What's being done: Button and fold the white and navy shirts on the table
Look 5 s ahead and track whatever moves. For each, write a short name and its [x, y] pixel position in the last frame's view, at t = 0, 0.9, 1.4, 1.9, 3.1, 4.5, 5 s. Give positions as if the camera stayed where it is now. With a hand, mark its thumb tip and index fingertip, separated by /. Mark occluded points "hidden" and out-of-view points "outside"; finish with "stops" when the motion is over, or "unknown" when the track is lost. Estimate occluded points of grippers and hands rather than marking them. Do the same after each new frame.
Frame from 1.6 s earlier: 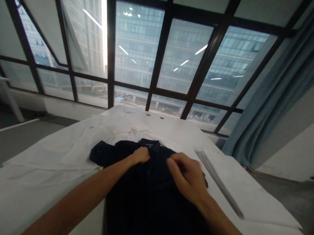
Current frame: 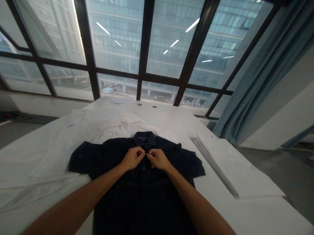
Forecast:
navy short-sleeved shirt: [142, 186] [142, 184] [144, 186] [143, 185] [143, 190] [147, 186] [115, 206]
left hand: [144, 153]/[145, 154] [144, 153]/[144, 155] [144, 155]/[145, 157] [144, 155]/[144, 157] [139, 156]/[138, 157] [121, 149]/[116, 145] [57, 147]/[66, 141]
right hand: [147, 155]/[150, 159] [148, 153]/[147, 153] [150, 156]/[147, 160] [149, 155]/[148, 157] [141, 160]/[147, 164] [174, 150]/[176, 147] [201, 157]/[207, 158]

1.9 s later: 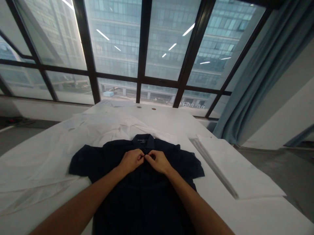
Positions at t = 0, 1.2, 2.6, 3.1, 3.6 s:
navy short-sleeved shirt: [142, 187] [143, 192] [146, 188] [113, 206] [62, 139]
left hand: [143, 157]/[143, 159] [139, 158]/[138, 159] [121, 151]/[116, 148] [58, 150]/[67, 144] [61, 76]/[52, 76]
right hand: [148, 157]/[148, 159] [140, 161]/[146, 166] [173, 151]/[175, 149] [198, 157]/[203, 158] [129, 107]/[135, 101]

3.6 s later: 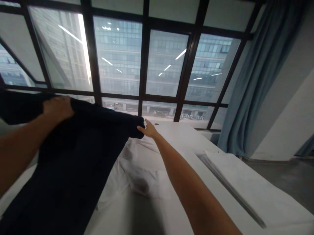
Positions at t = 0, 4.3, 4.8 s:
navy short-sleeved shirt: [74, 163] [69, 189] [69, 189]
white button-up shirt: [250, 186] [250, 186] [206, 178]
left hand: [78, 103]/[69, 103] [135, 190]/[140, 183] [170, 174]/[161, 164]

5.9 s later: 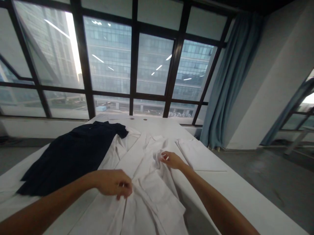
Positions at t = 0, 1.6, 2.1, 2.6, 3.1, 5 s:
white button-up shirt: [145, 189] [145, 180] [140, 168] [140, 167] [140, 172] [139, 171]
right hand: [160, 159]/[161, 155] [205, 144]/[204, 143] [146, 135]/[148, 140] [153, 141]/[153, 141] [149, 142]/[150, 142] [144, 150]/[144, 153]

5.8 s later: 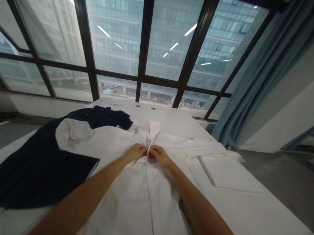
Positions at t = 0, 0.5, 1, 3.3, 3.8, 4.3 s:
white button-up shirt: [146, 183] [147, 186] [150, 220] [74, 117] [62, 134] [62, 134]
left hand: [148, 147]/[147, 154] [149, 147]/[149, 153] [144, 165]/[142, 168] unknown
right hand: [148, 149]/[150, 153] [150, 150]/[150, 153] [146, 178]/[154, 185] [144, 95]/[148, 86] [161, 146]/[161, 141] [196, 150]/[204, 147]

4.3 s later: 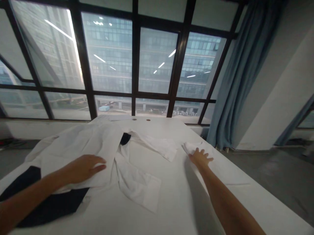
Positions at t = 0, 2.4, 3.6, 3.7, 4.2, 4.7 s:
white button-up shirt: [216, 166] [146, 201] [144, 197] [144, 198] [143, 178] [149, 191]
right hand: [189, 154]/[197, 150] [182, 167]/[180, 163] [183, 156]/[181, 155] [171, 165]/[169, 161] [177, 137]/[177, 130] [178, 206]/[172, 178]

